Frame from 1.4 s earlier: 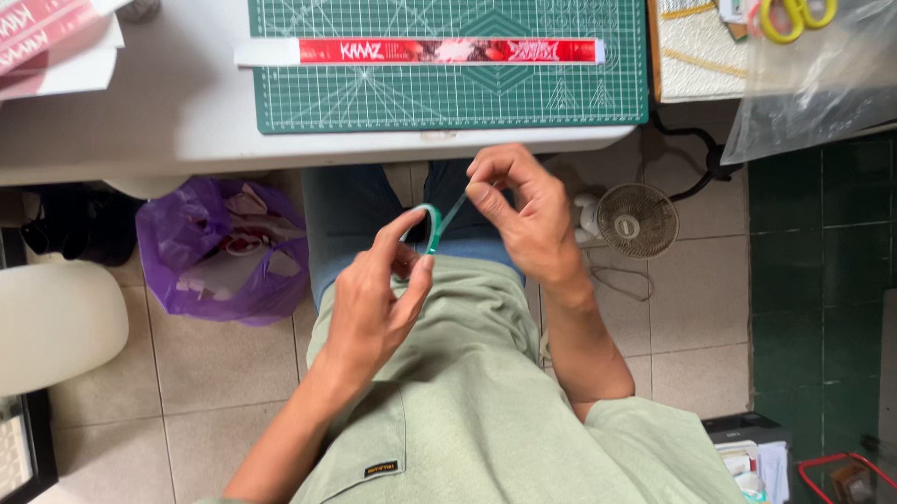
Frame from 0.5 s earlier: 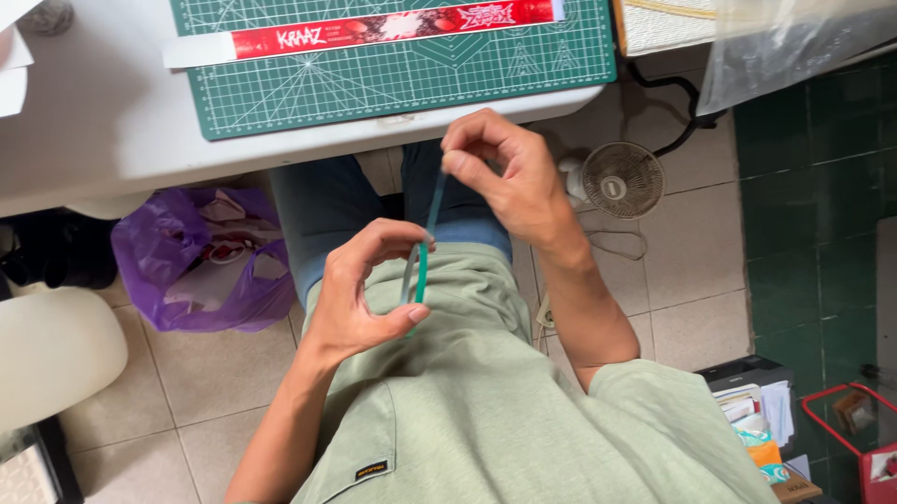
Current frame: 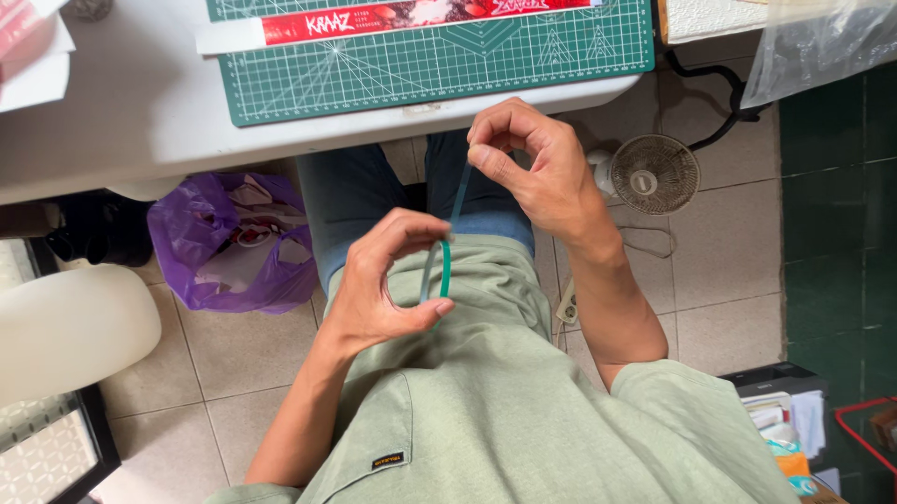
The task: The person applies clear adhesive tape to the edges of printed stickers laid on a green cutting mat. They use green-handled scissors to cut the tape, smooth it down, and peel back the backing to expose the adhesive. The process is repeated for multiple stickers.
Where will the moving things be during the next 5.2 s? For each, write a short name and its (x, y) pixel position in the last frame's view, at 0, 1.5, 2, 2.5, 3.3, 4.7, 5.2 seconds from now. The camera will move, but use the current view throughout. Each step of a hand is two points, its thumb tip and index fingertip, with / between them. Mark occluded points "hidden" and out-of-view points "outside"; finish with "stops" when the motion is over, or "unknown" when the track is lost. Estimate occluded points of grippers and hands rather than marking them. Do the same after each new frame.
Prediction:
green tape roll: (437, 274) (405, 310) (390, 300) (365, 311) (387, 322) (407, 330) (408, 331)
green-handled scissors: hidden outside outside outside (530, 237) (517, 235) (516, 237)
left hand: (450, 302)/(444, 230) (413, 338)/(411, 206) (398, 321)/(391, 185) (383, 338)/(359, 172) (411, 361)/(398, 192) (427, 369)/(426, 207) (427, 370)/(424, 209)

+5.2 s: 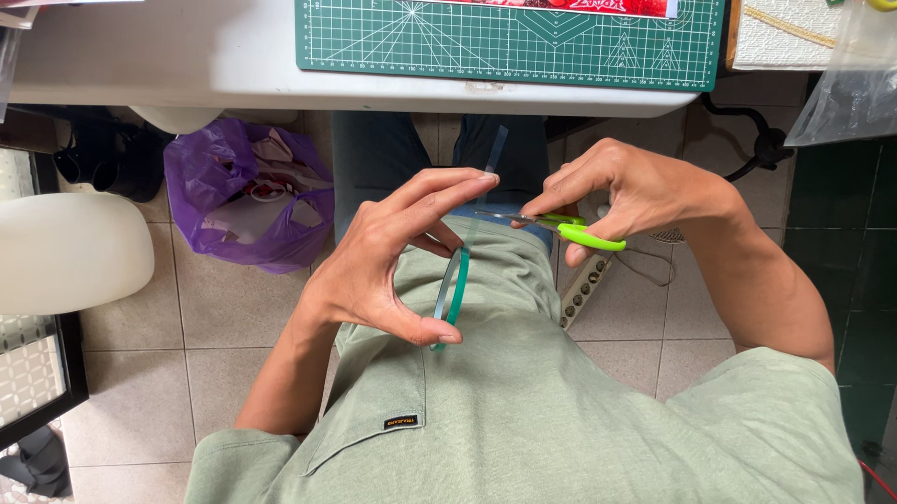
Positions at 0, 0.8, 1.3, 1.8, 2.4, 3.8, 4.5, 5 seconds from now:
green tape roll: (451, 295) (388, 230) (254, 102) (225, 54) (207, 43) stops
green-handled scissors: (561, 227) (625, 135) outside stops
short piece of clear greenish tape: hidden hidden hidden hidden (421, 46) outside outside outside
left hand: (459, 338)/(484, 180) (418, 270)/(400, 129) (267, 121)/outside (253, 94)/outside (400, 102)/(410, 81) (365, 26)/(367, 8) (346, 10)/(335, 22) (347, 13)/(337, 21)
right hand: (572, 273)/(523, 223) (610, 157)/(624, 114) outside (745, 4)/outside (451, 21)/(438, 14) outside outside outside

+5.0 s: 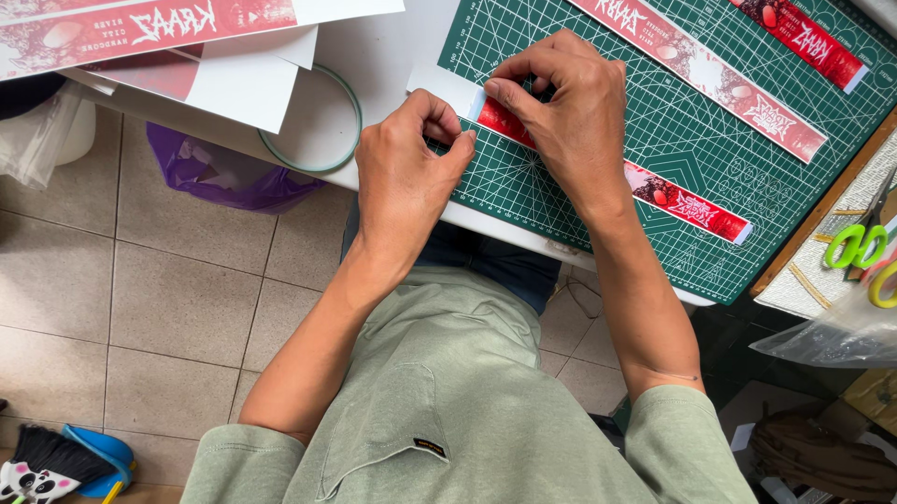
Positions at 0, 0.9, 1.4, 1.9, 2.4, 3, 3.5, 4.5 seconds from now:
left hand: (469, 133)/(454, 134) (471, 131)/(457, 135) (471, 133)/(458, 137) (467, 109)/(459, 102) (475, 100)/(477, 89) stops
right hand: (487, 83)/(496, 76) (482, 89)/(495, 83) (479, 88)/(503, 56) (485, 90)/(506, 72) (487, 90)/(506, 71) (518, 108)/(515, 94) (514, 144)/(494, 100) (494, 172)/(476, 135)

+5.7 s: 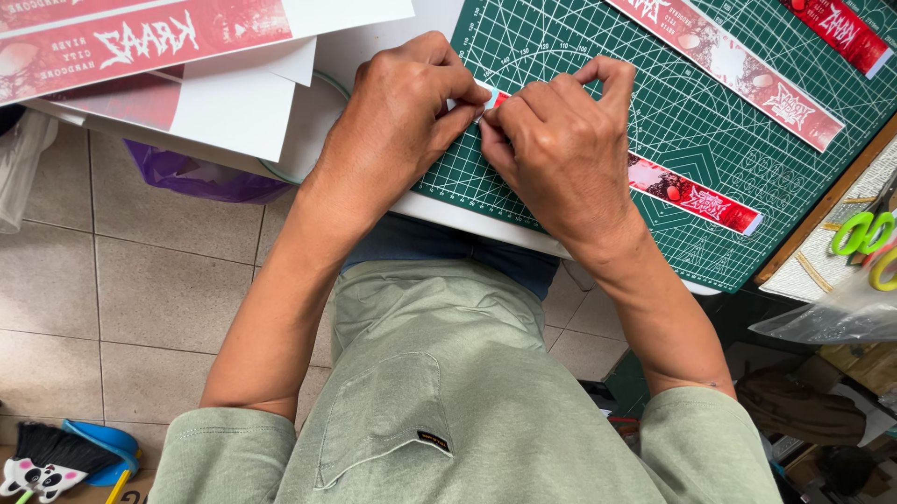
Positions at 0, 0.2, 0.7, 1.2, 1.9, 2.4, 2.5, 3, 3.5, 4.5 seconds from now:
left hand: (481, 107)/(482, 91) (479, 106)/(480, 90) (480, 104)/(480, 91) (481, 110)/(483, 91) (480, 106)/(479, 93) (473, 105)/(481, 90) (470, 104)/(478, 89) (472, 104)/(480, 91) (470, 105)/(478, 90) (397, 197)/(396, 182)
right hand: (492, 118)/(514, 133) (488, 121)/(510, 133) (520, 113)/(524, 106) (496, 100)/(500, 96) (491, 99)/(503, 93) (520, 123)/(521, 104) (512, 143)/(513, 122) (492, 133)/(491, 105) (495, 145)/(487, 115) (522, 285)/(520, 276)

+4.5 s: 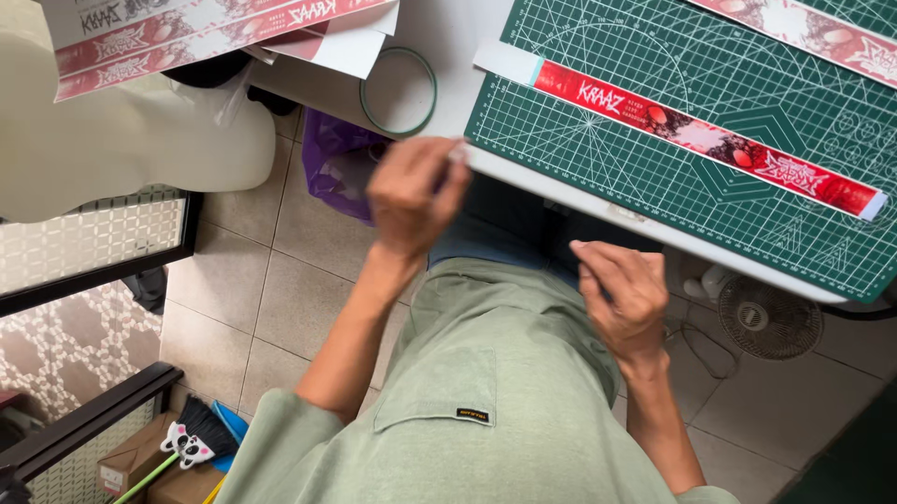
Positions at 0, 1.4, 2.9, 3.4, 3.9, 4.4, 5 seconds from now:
green tape roll: (398, 92) (545, 311) (561, 258) (555, 258) stops
left hand: (459, 149)/(458, 134) (515, 342)/(529, 351) (513, 291)/(536, 291) stops
right hand: (581, 262)/(576, 247) (625, 368)/(606, 325) (607, 274)/(610, 251) (601, 277)/(600, 258) stops

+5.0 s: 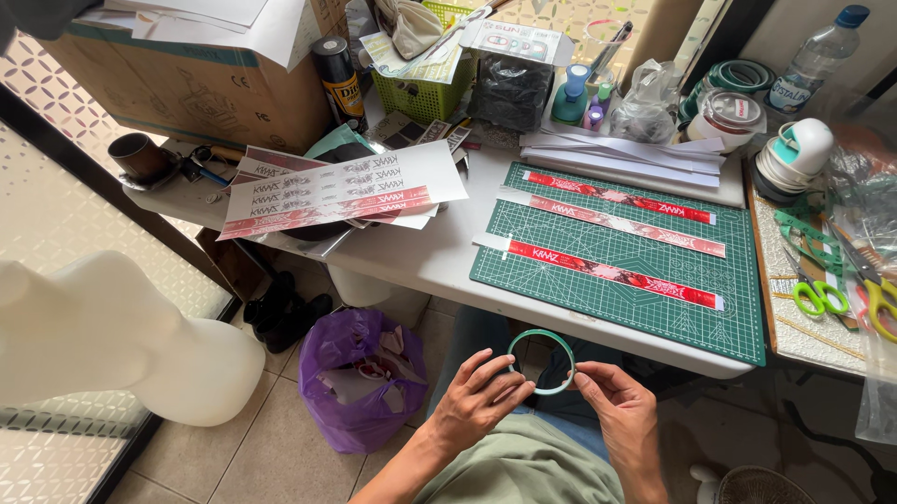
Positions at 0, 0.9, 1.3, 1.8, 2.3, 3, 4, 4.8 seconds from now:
green tape roll: (541, 361) (552, 372) (539, 384) (579, 373) (614, 358) (597, 344) (597, 341) (595, 353)
left hand: (514, 394)/(531, 382) (539, 413)/(551, 401) (545, 411)/(546, 401) (571, 388)/(568, 368) (603, 388)/(616, 377) (605, 357)/(608, 353) (610, 352)/(620, 320) (587, 395)/(627, 340)
right hand: (580, 379)/(575, 366) (594, 385)/(596, 376) (587, 374)/(587, 367) (622, 324)/(618, 318) (642, 290)/(636, 285) (611, 270)/(611, 266) stops

